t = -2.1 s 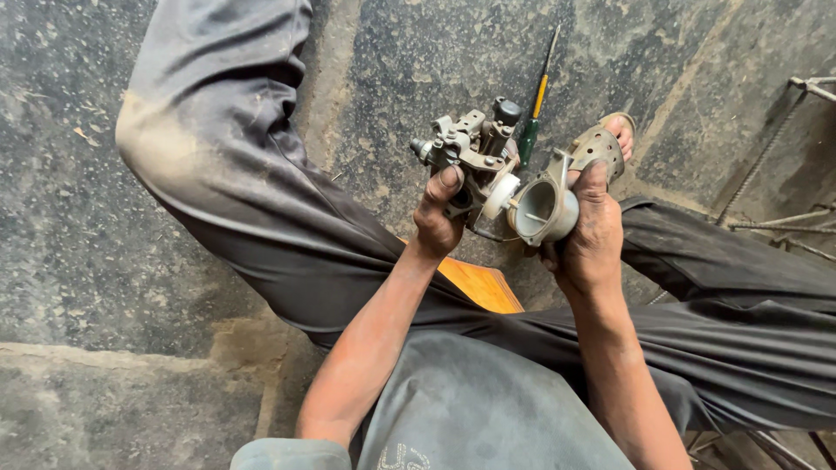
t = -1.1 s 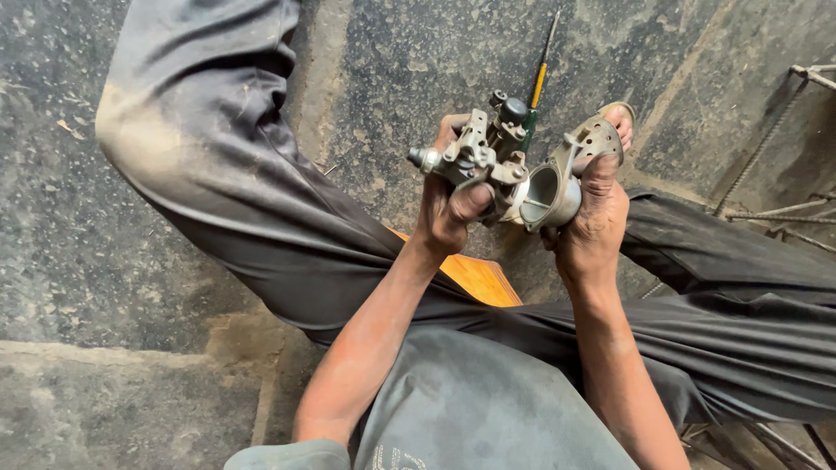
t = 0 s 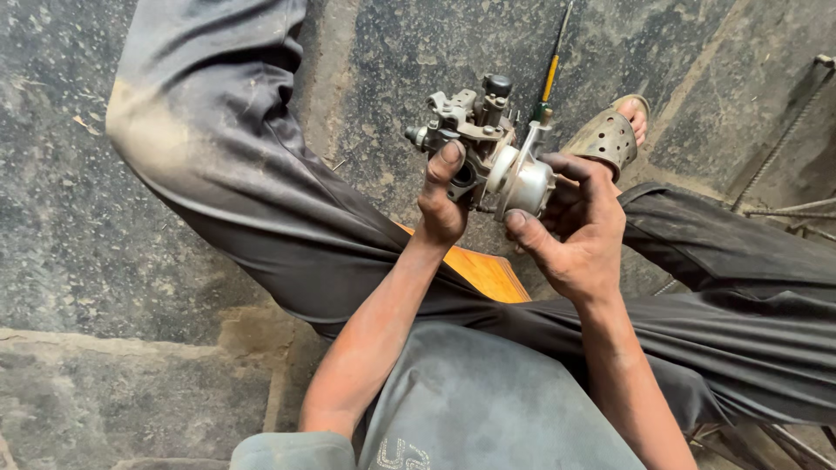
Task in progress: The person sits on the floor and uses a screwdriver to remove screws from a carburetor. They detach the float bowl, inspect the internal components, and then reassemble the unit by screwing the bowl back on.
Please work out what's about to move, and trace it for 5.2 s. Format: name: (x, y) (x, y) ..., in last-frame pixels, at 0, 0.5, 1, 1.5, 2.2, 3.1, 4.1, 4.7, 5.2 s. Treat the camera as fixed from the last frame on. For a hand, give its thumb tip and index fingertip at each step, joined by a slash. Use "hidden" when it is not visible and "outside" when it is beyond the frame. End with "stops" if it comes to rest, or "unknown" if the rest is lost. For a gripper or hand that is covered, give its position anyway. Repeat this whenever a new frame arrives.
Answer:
metal carburetor body with white float: (472, 141) (477, 142) (479, 143) (458, 140) (474, 143) (479, 150) (465, 140) (476, 152) (463, 156)
silver metal float bowl: (526, 184) (542, 180) (543, 183) (574, 175) (520, 184) (556, 184) (537, 203) (522, 189) (492, 201)
left hand: (447, 148)/(485, 130) (465, 152)/(491, 125) (467, 154)/(497, 128) (405, 122)/(487, 116) (438, 132)/(483, 121) (452, 172)/(486, 133) (406, 119)/(502, 133) (457, 175)/(480, 129) (420, 171)/(496, 145)
right hand: (512, 213)/(546, 163) (528, 214)/(550, 154) (534, 217)/(551, 154) (585, 223)/(604, 138) (528, 207)/(563, 154) (542, 212)/(590, 169) (526, 234)/(573, 188) (513, 221)/(551, 160) (487, 247)/(601, 188)

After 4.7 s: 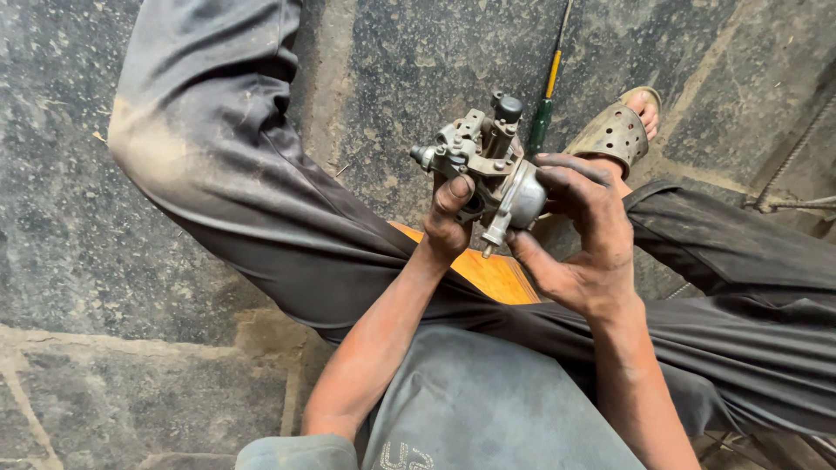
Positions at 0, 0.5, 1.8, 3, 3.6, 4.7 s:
metal carburetor body with white float: (478, 159) (462, 166) (478, 134) (487, 137) (485, 137) (502, 146)
silver metal float bowl: (521, 198) (490, 211) (508, 165) (528, 151) (558, 159) (566, 178)
left hand: (459, 183)/(483, 135) (419, 182)/(497, 153) (442, 130)/(495, 121) (467, 123)/(532, 125) (460, 124)/(514, 116) (476, 140)/(529, 140)
right hand: (514, 230)/(549, 170) (489, 255)/(599, 198) (502, 203)/(553, 138) (521, 182)/(566, 128) (553, 191)/(627, 106) (565, 215)/(641, 114)

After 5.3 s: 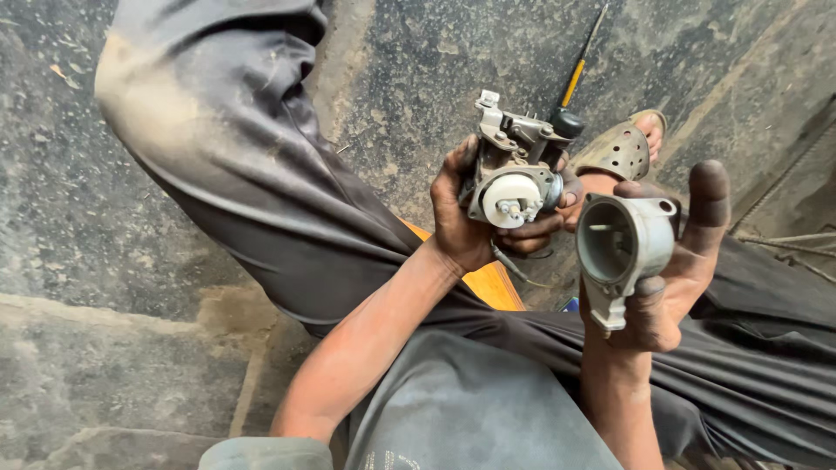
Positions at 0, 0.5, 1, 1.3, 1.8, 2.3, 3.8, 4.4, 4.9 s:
metal carburetor body with white float: (515, 167) (518, 162) (505, 159) (498, 166) (497, 166) (537, 192) (542, 229) (541, 237) (541, 236)
silver metal float bowl: (623, 243) (704, 230) (680, 292) (513, 370) (543, 384) hidden (465, 165) stops
left hand: (459, 136)/(561, 170) (460, 127)/(562, 161) (456, 127)/(538, 155) (450, 134)/(530, 175) (450, 131)/(529, 167) (490, 152)/(575, 202) (523, 209)/(563, 226) (518, 218)/(559, 220) (532, 235)/(563, 238)
right hand: (644, 280)/(704, 180) (754, 300)/(682, 181) (701, 329)/(636, 223) (575, 371)/(493, 315) (611, 379)/(538, 336) (514, 188)/(521, 175) (611, 300)/(649, 251) (580, 291)/(625, 252) (575, 283)/(621, 253)

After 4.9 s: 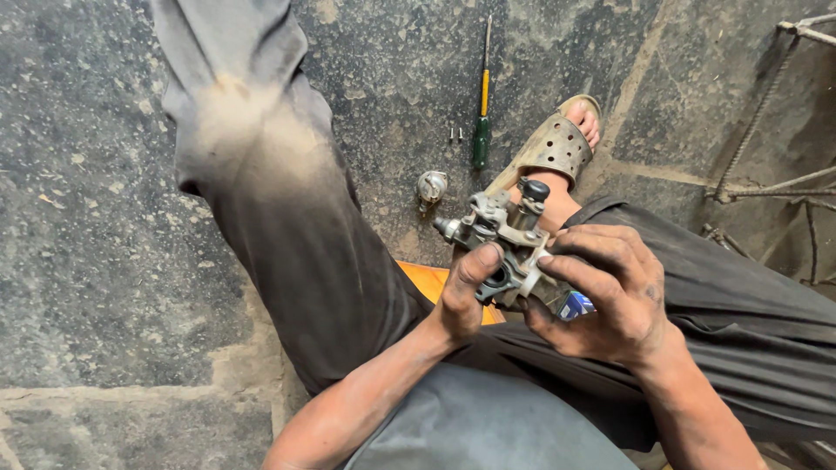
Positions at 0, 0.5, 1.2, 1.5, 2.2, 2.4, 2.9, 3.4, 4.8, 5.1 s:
metal carburetor body with white float: (502, 247) (497, 237) (485, 249) (485, 250) (489, 250) (493, 259) (380, 189) (199, 83) (262, 118) (249, 114)
left hand: (488, 250)/(528, 243) (441, 211)/(526, 228) (442, 243)/(491, 222) (449, 257)/(493, 237) (453, 253)/(501, 230) (458, 267)/(505, 254) (350, 225)/(413, 198) (125, 126)/(247, 71) (197, 118)/(302, 111) (181, 109)/(295, 103)
right hand: (531, 292)/(554, 260) (550, 287)/(604, 242) (510, 299)/(592, 234) (526, 306)/(592, 244) (551, 297)/(598, 246) (492, 317)/(590, 254) (638, 251)/(687, 193) (420, 200)/(446, 162) (420, 155)/(438, 125) (414, 121)/(429, 94)

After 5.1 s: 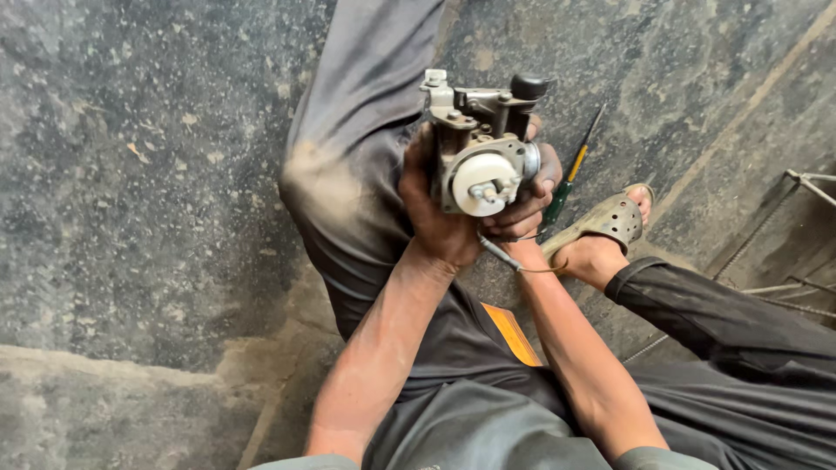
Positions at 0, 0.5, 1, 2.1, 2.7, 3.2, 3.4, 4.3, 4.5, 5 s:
metal carburetor body with white float: (481, 146) (463, 174) (462, 202) (549, 265) (587, 288) (625, 292) (640, 289) (554, 305) (523, 298) (553, 282)
silver metal float bowl: hidden hidden hidden (755, 351) (739, 368) (761, 363) (713, 336) (792, 415) (785, 409) (755, 381)
left hand: (418, 126)/(526, 148) (420, 145)/(496, 152) (461, 198)/(497, 207) (508, 276)/(545, 260) (583, 327)/(568, 246) (639, 334)/(610, 264) (673, 339)/(625, 247) (514, 351)/(557, 307) (486, 338)/(523, 309) (542, 330)/(558, 328)
right hand: (499, 166)/(522, 146) (575, 162)/(591, 133) (433, 250)/(433, 221) (770, 363)/(667, 291) (689, 399)/(704, 313) (690, 388)/(722, 308) (641, 368)/(686, 291) (634, 434)/outside (633, 432)/outside (637, 402)/(778, 345)

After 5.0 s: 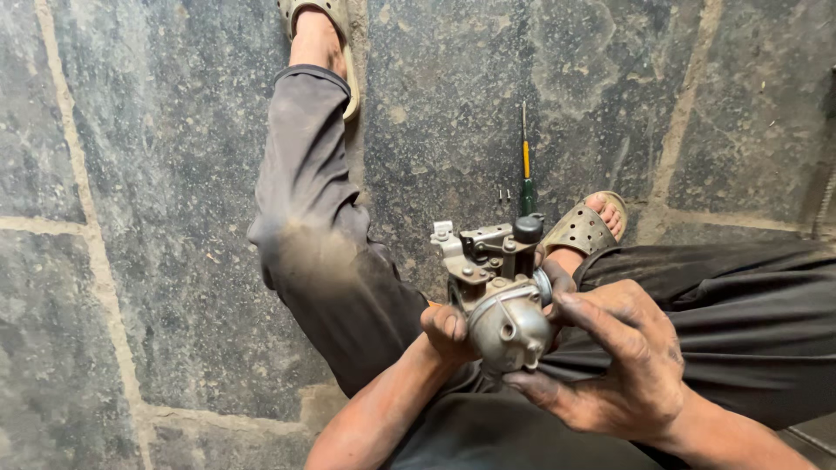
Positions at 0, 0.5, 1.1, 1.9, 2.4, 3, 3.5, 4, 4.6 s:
metal carburetor body with white float: (491, 270) (511, 245) (509, 246) (530, 253) (498, 262) (490, 272) (495, 278) (498, 254) (479, 247)
silver metal float bowl: (509, 330) (575, 275) (622, 264) (622, 287) (604, 284) (585, 299) (563, 306) (519, 302) (489, 295)
left hand: (483, 316)/(510, 312) (523, 286)/(552, 298) (529, 290)/(527, 224) (514, 297)/(514, 303) (498, 316)/(522, 236) (508, 327)/(493, 224) (512, 334)/(501, 235) (473, 287)/(530, 257) (442, 271)/(531, 255)
right hand: (511, 367)/(574, 294) (580, 315)/(592, 233) (647, 296)/(613, 213) (685, 289)/(609, 227) (669, 282)/(589, 260) (626, 266)/(570, 262) (602, 269)/(578, 284) (518, 352)/(570, 265) (503, 358)/(567, 293)

